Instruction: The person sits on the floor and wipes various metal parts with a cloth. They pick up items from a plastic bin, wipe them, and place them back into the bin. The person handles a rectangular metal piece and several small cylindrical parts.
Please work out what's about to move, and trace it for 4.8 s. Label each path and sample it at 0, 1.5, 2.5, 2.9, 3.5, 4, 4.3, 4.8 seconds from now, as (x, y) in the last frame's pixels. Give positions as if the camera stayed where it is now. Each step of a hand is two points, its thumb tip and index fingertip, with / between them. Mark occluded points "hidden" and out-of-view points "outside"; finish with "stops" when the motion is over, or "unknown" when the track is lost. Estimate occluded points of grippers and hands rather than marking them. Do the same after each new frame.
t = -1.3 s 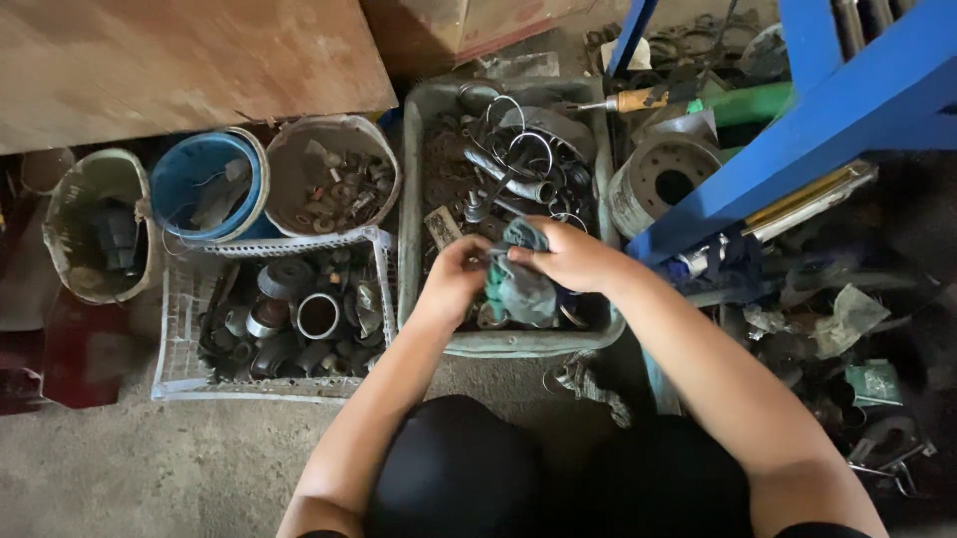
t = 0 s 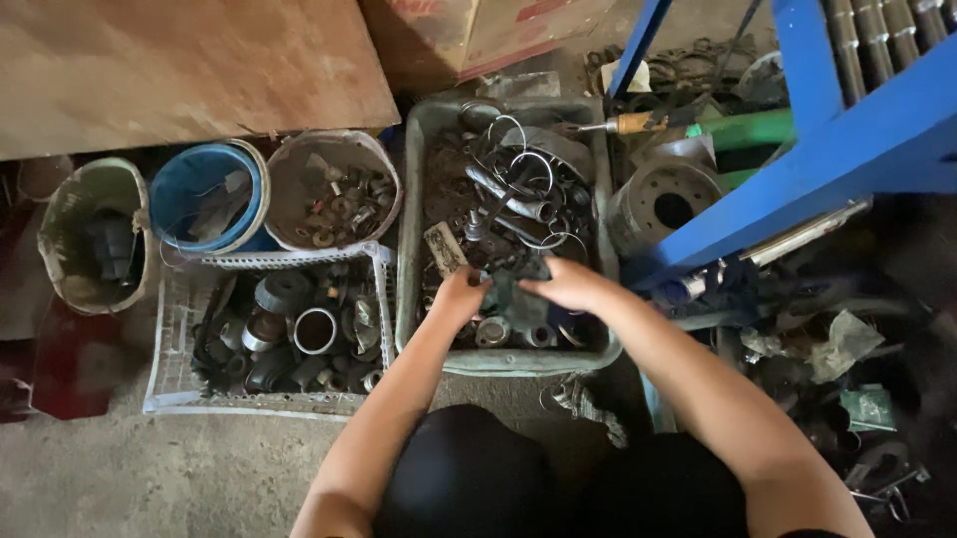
grey-green and purple cloth: (520, 299) (560, 275) (565, 240) (528, 224) (531, 257) (539, 258) (529, 237) (550, 280)
dark metal rod with spring: hidden hidden (467, 265) (484, 263) (494, 279) (496, 255) (504, 283) (503, 272)
left hand: (489, 279)/(481, 278) (496, 309)/(484, 299) (468, 274)/(456, 269) (459, 271)/(465, 271) (484, 288)/(485, 287) (477, 270)/(476, 258) (489, 290)/(498, 300) (488, 279)/(489, 267)
right hand: (522, 287)/(528, 280) (581, 278)/(578, 256) (582, 235)/(587, 212) (551, 265)/(529, 235) (535, 265)/(532, 236) (548, 241)/(544, 229) (542, 270)/(526, 248) (551, 255)/(549, 252)

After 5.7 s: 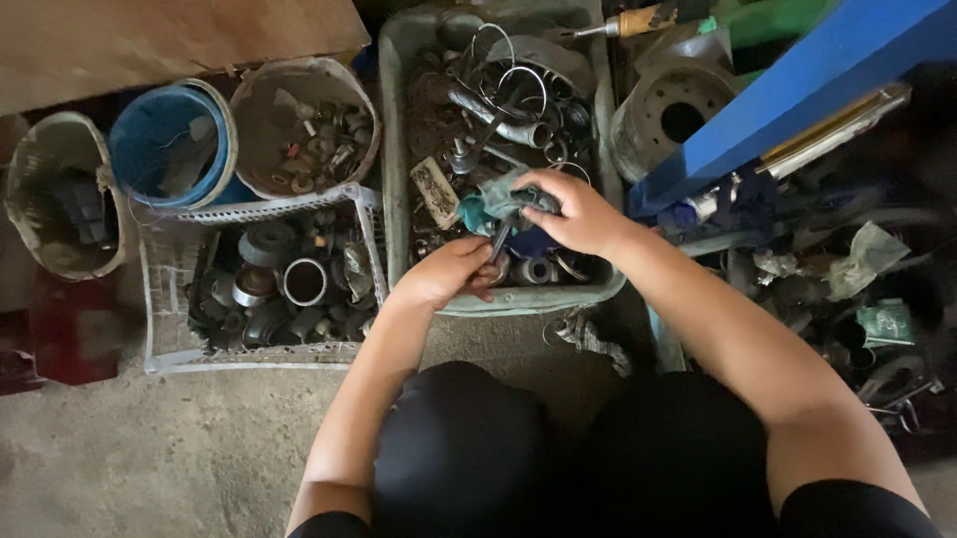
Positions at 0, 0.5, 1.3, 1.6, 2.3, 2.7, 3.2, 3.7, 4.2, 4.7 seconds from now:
grey-green and purple cloth: (520, 203) (537, 219) (507, 222) (509, 232) (534, 217) (517, 197) (538, 212) (535, 211) (528, 205) (535, 223)
dark metal rod with spring: (501, 239) (485, 217) (500, 200) (478, 219) (483, 221) (480, 221) (481, 218) (481, 220) (483, 215) (487, 223)
left hand: (492, 248)/(500, 262) (461, 230)/(465, 213) (495, 249)/(504, 259) (479, 224)/(469, 198) (467, 227)/(461, 210) (466, 225)/(469, 226) (477, 229)/(466, 214) (478, 230)/(469, 217) (469, 217)/(468, 218) (479, 235)/(470, 223)
right hand: (521, 215)/(514, 187) (549, 183)/(554, 201) (510, 216)/(507, 195) (505, 251)/(501, 215) (530, 220)/(523, 201) (531, 230)/(513, 199) (536, 201)/(533, 191) (530, 206)/(533, 183) (528, 216)/(526, 187) (533, 211)/(534, 202)

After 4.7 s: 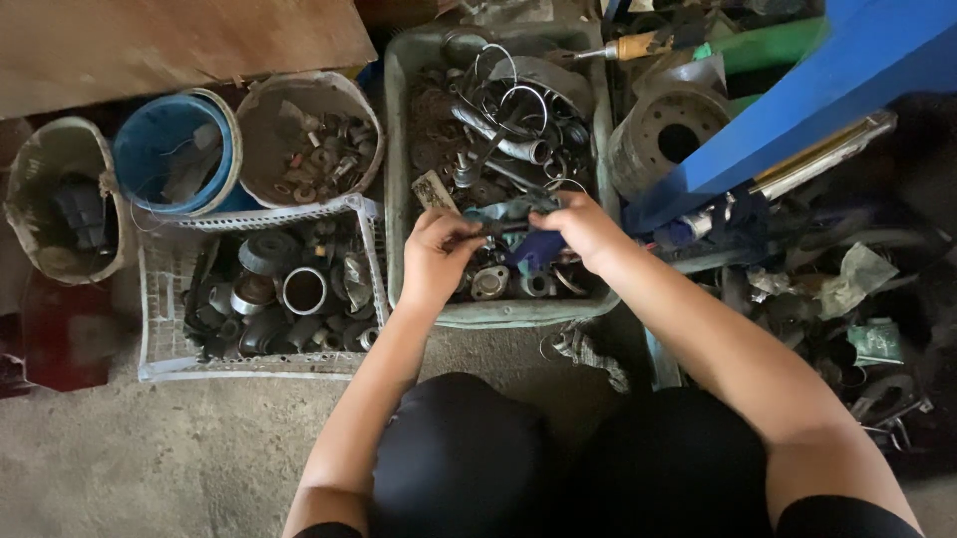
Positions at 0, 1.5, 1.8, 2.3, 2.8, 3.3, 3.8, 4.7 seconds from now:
grey-green and purple cloth: (534, 230) (549, 208) (557, 198) (566, 190) (569, 189) (566, 192) (555, 207) (534, 191)
dark metal rod with spring: (489, 229) (439, 235) (452, 243) (470, 231) (472, 229) (472, 229) (472, 229) hidden
oval metal flange cap: (489, 281) (489, 281) (489, 281) (489, 281) (489, 281) (499, 280) (497, 247) (502, 195)
left hand: (480, 240)/(471, 228) (458, 228)/(450, 237) (462, 247)/(446, 248) (486, 267)/(482, 243) (486, 285)/(487, 271) (479, 283)/(494, 264) (487, 268)/(489, 254) (483, 192)/(463, 189)
right hand: (533, 219)/(533, 210) (550, 209)/(554, 186) (560, 195)/(568, 169) (569, 185)/(578, 158) (570, 186)/(580, 157) (564, 193)/(574, 166) (554, 211)/(566, 175) (561, 188)/(525, 151)

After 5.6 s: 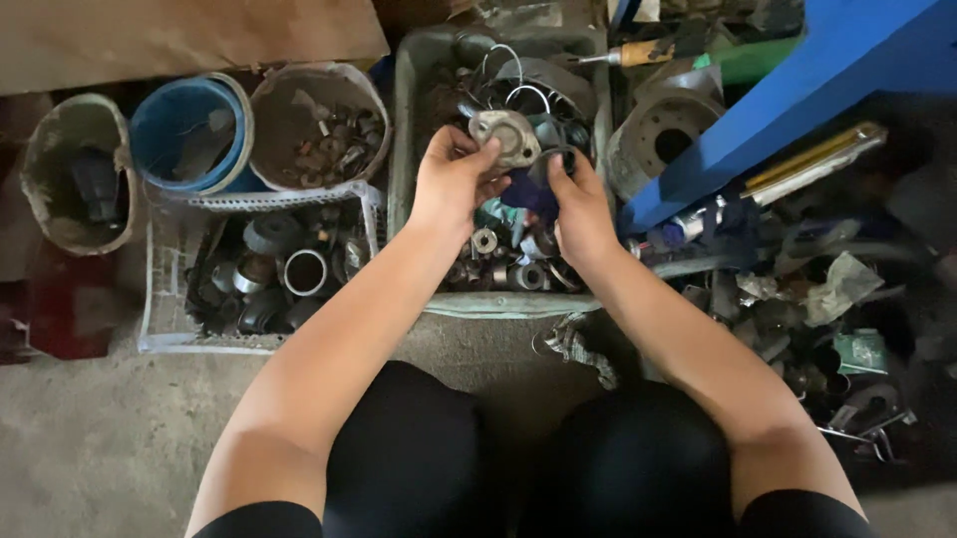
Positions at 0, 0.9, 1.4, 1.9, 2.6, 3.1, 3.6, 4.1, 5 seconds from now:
grey-green and purple cloth: (535, 176) (557, 177) (561, 184) (568, 175) (558, 179) (564, 177) (557, 184) (558, 185) (567, 185)
oval metal flange cap: (505, 139) (527, 172) (535, 173) (545, 158) (528, 177) (540, 163) (528, 166) (530, 185) (539, 176)
left hand: (497, 145)/(476, 152) (528, 174)/(515, 147) (534, 169)/(528, 153) (528, 164)/(522, 162) (535, 184)/(525, 169) (534, 178)/(525, 161) (518, 164)/(507, 166) (526, 180)/(516, 166) (538, 190)/(527, 172)
right hand: (557, 156)/(541, 152) (549, 184)/(559, 160) (556, 175)/(567, 155) (585, 163)/(584, 162) (548, 191)/(567, 169) (553, 179)/(565, 166) (553, 180)/(557, 169) (549, 192)/(560, 171) (562, 183)/(575, 169)

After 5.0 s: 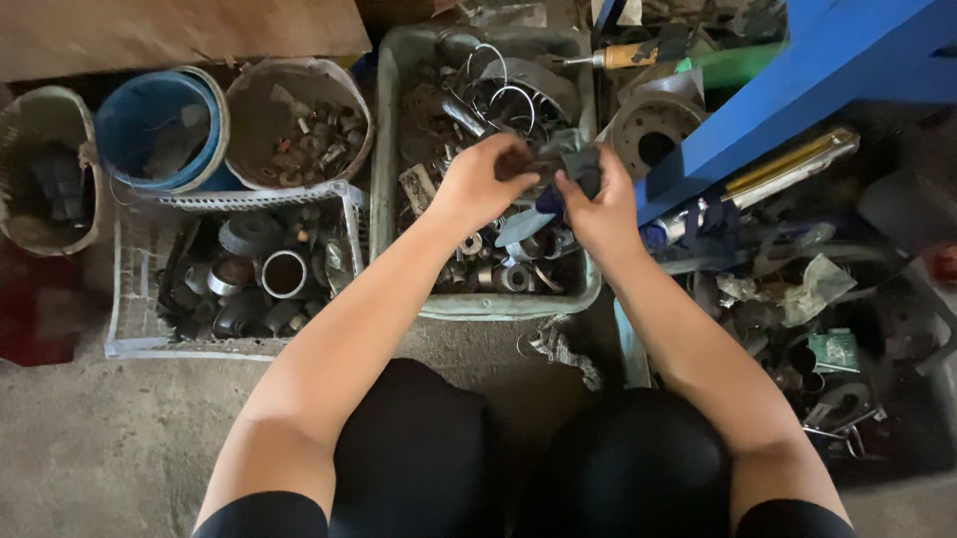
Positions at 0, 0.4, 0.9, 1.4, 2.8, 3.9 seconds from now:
grey-green and purple cloth: (562, 176) (565, 161) (546, 138) (545, 151) (559, 163) (563, 155)
oval metal flange cap: (535, 167) (538, 167) (511, 172) (507, 163) (523, 164) (537, 155)
left hand: (534, 182)/(522, 163) (532, 165)/(521, 162) (513, 148)/(505, 152) (514, 156)/(499, 156) (524, 142)/(533, 152) (535, 142)/(557, 140)
right hand: (557, 175)/(570, 160) (590, 154)/(590, 146) (553, 189)/(557, 152) (552, 208)/(533, 174) (541, 192)/(566, 156) (568, 192)/(571, 166)

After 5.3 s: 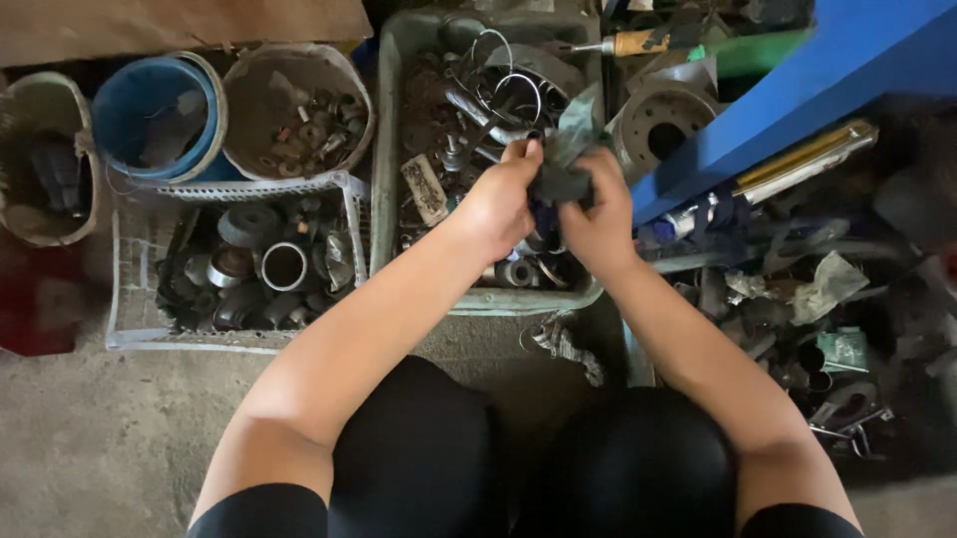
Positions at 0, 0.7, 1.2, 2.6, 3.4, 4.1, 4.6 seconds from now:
grey-green and purple cloth: (565, 161) (559, 195) (567, 181) (563, 196) (548, 201) (551, 194) (561, 192)
oval metal flange cap: (535, 155) (563, 172) (466, 241) (475, 264) stops
left hand: (538, 144)/(551, 141) (564, 185)/(583, 154) (492, 210)/(474, 203) (460, 240)/(456, 227) (514, 193)/(505, 185) (518, 190)/(518, 179) (530, 180)/(528, 172)
right hand: (567, 190)/(572, 169) (566, 179)/(559, 191) (581, 170)/(576, 172) (570, 186)/(566, 175) (540, 200)/(545, 189) (544, 204)/(552, 183) (558, 187)/(559, 173)

